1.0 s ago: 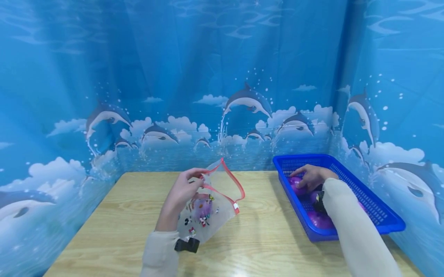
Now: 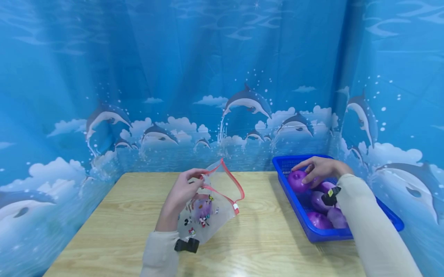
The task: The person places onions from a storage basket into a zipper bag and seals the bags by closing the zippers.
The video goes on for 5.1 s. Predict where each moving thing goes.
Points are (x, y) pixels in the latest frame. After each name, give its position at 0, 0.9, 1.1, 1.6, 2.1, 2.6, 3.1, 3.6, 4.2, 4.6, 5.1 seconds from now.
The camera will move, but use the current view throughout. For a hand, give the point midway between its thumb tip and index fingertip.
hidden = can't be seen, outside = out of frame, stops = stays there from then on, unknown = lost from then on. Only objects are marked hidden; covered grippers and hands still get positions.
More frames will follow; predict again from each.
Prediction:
dark purple onion: (299, 182) (292, 173) (287, 172) (275, 172) (264, 174) (249, 175) (239, 180) (237, 183) (236, 183) stops
right hand: (297, 178) (291, 168) (286, 168) (273, 168) (262, 170) (248, 173) (237, 178) (235, 181) (233, 182) (232, 184) (231, 184)

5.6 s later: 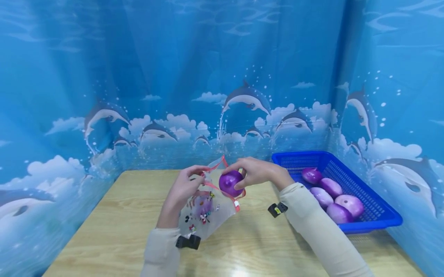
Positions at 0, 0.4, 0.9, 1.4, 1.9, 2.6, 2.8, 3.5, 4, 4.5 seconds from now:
dark purple onion: (231, 183) (230, 185) (228, 187) (214, 195) (213, 196) (212, 195) (210, 194) (206, 192) stops
left hand: (206, 173) (206, 173) (206, 173) (204, 171) (204, 171) (203, 171) (200, 170) (196, 168) stops
right hand: (228, 183) (226, 185) (224, 186) (226, 185) (227, 184) (252, 173) (258, 172) (279, 174) (295, 181) (308, 189)

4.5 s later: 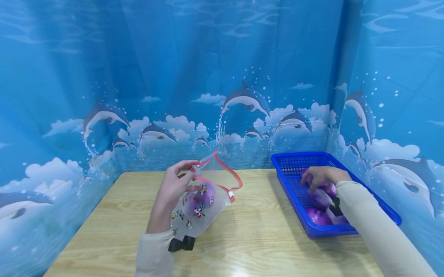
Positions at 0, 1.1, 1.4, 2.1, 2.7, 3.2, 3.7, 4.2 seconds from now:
pale purple onion: (320, 199) (316, 197) (316, 196) (314, 194) (309, 187) (301, 180) (290, 175) (270, 174)
right hand: (307, 190) (313, 192) (311, 192) (312, 189) (304, 184) (298, 175) (288, 170) (266, 169)

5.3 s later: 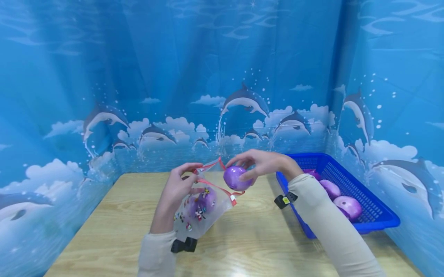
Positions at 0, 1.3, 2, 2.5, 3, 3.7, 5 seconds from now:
dark purple onion: (205, 199) (196, 206) stops
pale purple onion: (237, 178) (213, 200) (213, 200) stops
magenta onion with pointed tip: (312, 175) (312, 175) (312, 175) (312, 175) (312, 175) (310, 177) (294, 181)
right hand: (232, 174) (240, 177) (261, 173) (277, 174) (295, 179) (310, 170) (292, 178)

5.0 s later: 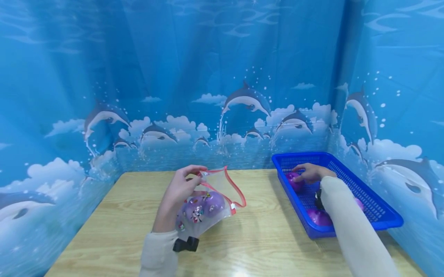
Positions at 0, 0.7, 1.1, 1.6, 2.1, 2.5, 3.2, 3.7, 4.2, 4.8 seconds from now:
magenta onion with pointed tip: (296, 181) (297, 178) (298, 175) (299, 172) (294, 169) (289, 169) (280, 170) (271, 172) (261, 175) (252, 178)
right hand: (293, 177) (294, 175) (296, 171) (297, 167) (291, 165) (286, 164) (277, 165) (267, 168) (259, 170) (248, 174)

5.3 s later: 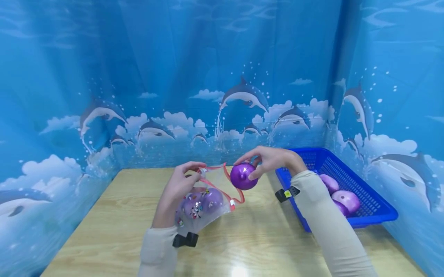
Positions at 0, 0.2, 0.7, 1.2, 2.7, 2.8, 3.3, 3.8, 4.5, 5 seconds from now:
pale purple onion: (212, 199) (212, 200) (212, 200) (211, 200) (211, 200) (211, 200) (209, 200) (206, 202) (202, 206) (201, 206)
magenta onion with pointed tip: (243, 176) (242, 178) (240, 180) (238, 181) (228, 181) (228, 181) (223, 184) (220, 186) (215, 189) (212, 193)
right hand: (241, 173) (239, 175) (237, 176) (234, 178) (225, 179) (224, 180) (220, 182) (219, 181) (216, 185) (217, 187)

